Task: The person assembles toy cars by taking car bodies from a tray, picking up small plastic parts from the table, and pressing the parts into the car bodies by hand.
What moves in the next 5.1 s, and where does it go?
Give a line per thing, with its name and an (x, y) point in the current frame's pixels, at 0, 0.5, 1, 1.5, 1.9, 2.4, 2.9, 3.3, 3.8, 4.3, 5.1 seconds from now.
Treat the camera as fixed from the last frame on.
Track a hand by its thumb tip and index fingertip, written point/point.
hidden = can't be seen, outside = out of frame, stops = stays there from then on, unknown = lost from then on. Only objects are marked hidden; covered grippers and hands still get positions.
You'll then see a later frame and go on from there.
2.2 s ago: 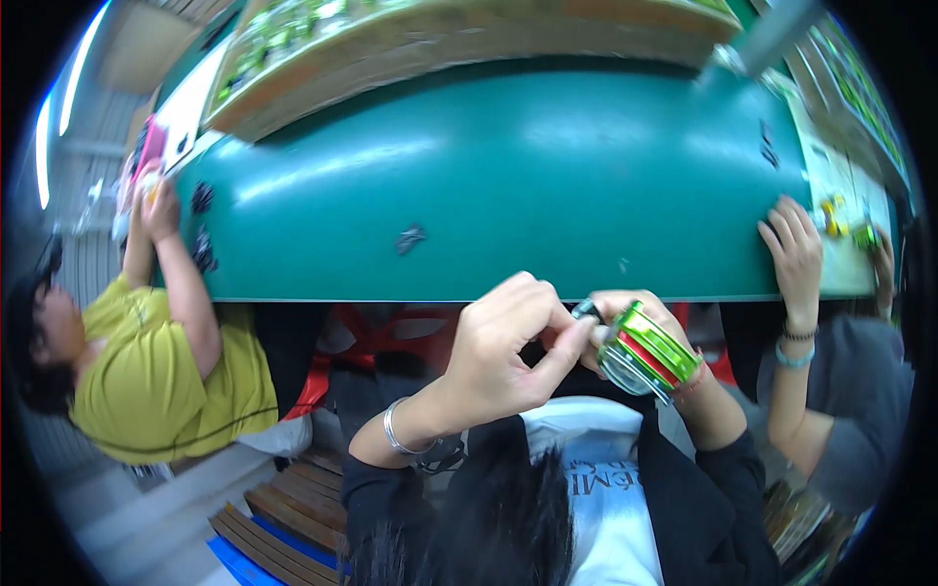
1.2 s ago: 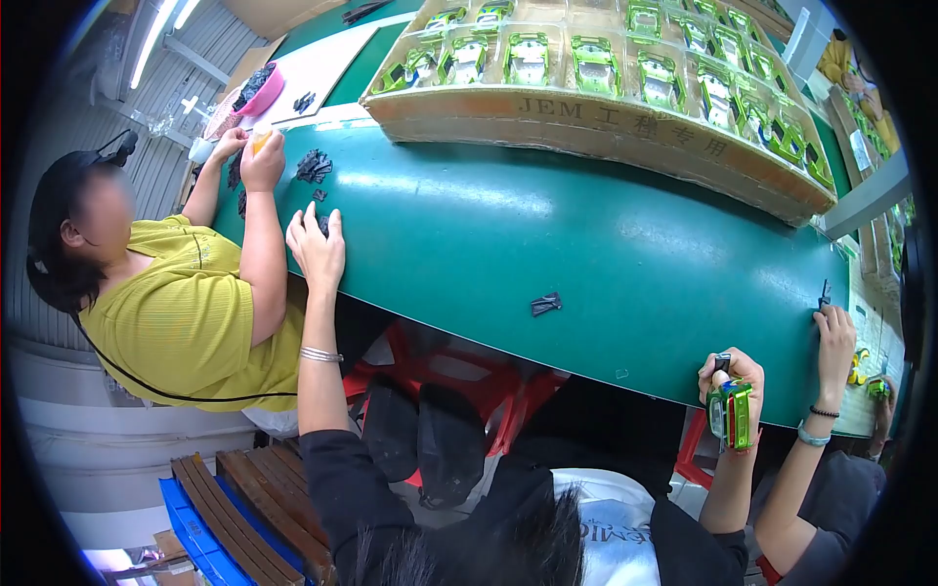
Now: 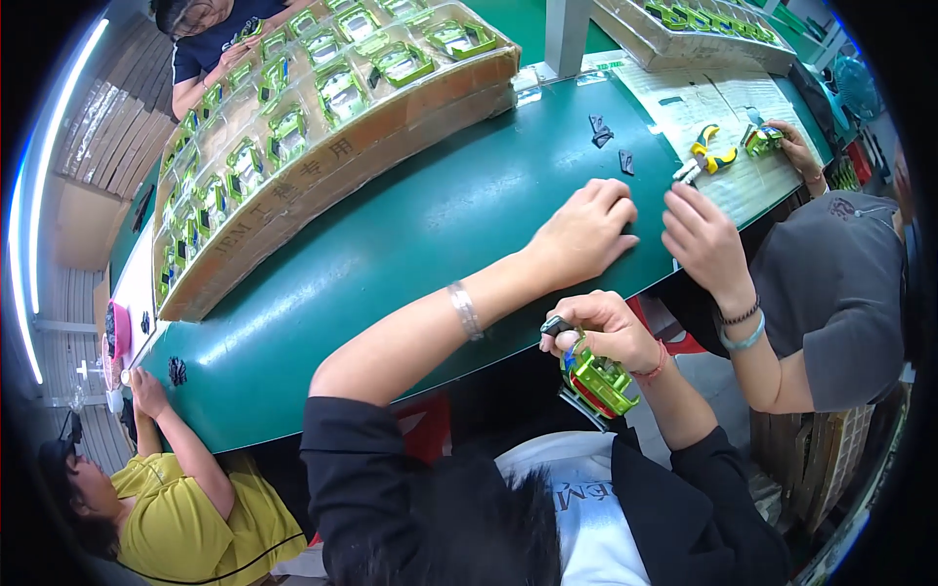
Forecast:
green toy car body: (596, 381) (549, 382) (535, 388) (513, 387) (502, 394) (496, 397) (526, 424) (530, 414) (529, 416) (513, 437) (566, 346)
pile of black plastic parts: (176, 371) (176, 371) (177, 368) (281, 292) (495, 182) (546, 146) stops
left hand: (632, 247)/(630, 220) (358, 237)/(350, 256) (178, 361)/(165, 366) (266, 317)/(263, 292) (497, 197)/(507, 170) (539, 156)/(545, 109) (548, 294)/(569, 262) (559, 197)/(584, 159) (568, 266)/(563, 202) (483, 383)/(478, 370) (465, 373)/(473, 371)
right hand: (560, 347)/(548, 350) (521, 341)/(516, 343) (509, 345)/(508, 343) (500, 349)/(493, 346) (498, 357)/(486, 353) (495, 355)/(485, 347) (514, 382)/(503, 374) (521, 374)/(513, 369) (519, 379)/(511, 373) (515, 387)/(504, 371) (515, 359)/(518, 413)

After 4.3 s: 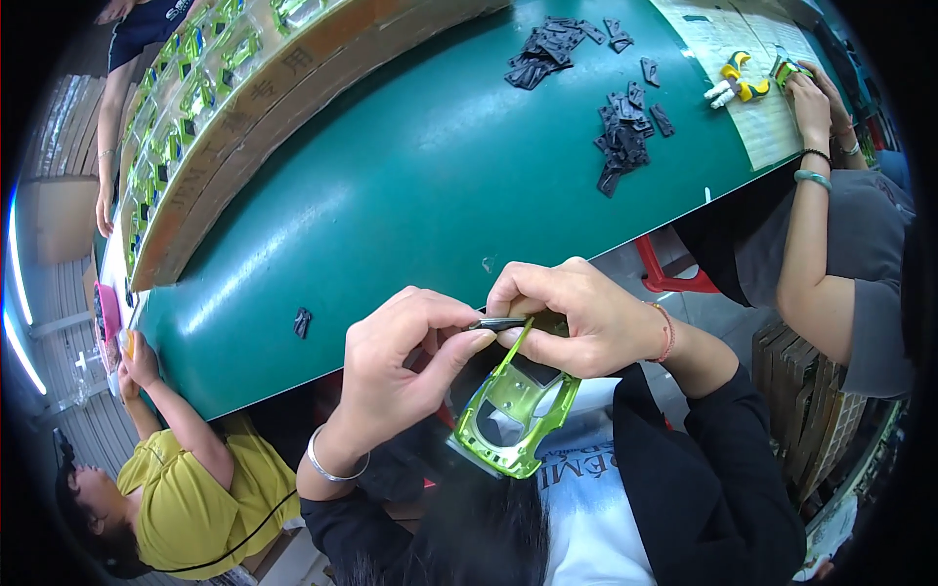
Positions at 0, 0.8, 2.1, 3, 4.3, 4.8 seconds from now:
green toy car body: (517, 404) (587, 293) (535, 423) (557, 305) (505, 447) (477, 415)
left hand: (479, 336)/(472, 320) (455, 325)/(466, 322) (487, 357)/(469, 348) (425, 331)/(438, 335) (481, 379)/(459, 367) (433, 340)/(432, 304)
right hand: (519, 341)/(505, 321) (519, 308)/(523, 378) (500, 372)/(474, 373) (502, 305)/(466, 352) (495, 384)/(478, 378) (487, 349)/(477, 339)

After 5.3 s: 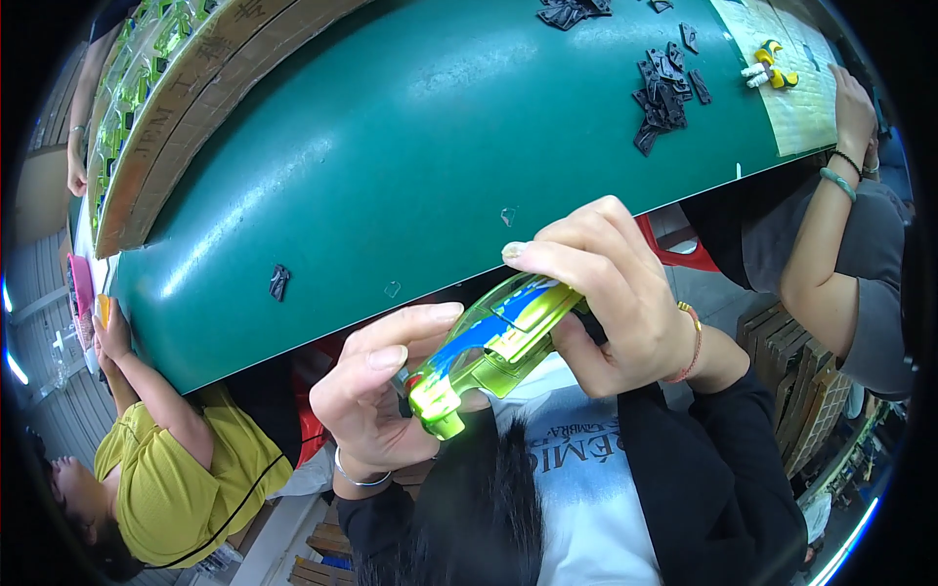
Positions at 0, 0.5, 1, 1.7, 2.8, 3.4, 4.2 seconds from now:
green toy car body: (491, 344) (494, 355) (508, 207) (534, 233) (471, 248) (469, 256) (462, 260)
left hand: (508, 414)/(396, 340) (503, 402)/(394, 368) (477, 257)/(442, 179) (659, 96)/(673, 82) (472, 292)/(493, 252) (464, 310)/(483, 265) (455, 307)/(484, 269)
right hand: (562, 305)/(518, 252) (574, 320)/(525, 265) (541, 200)/(549, 121) (541, 255)/(535, 236) (543, 274)/(548, 264) (543, 277)/(550, 271) (539, 279)/(542, 271)

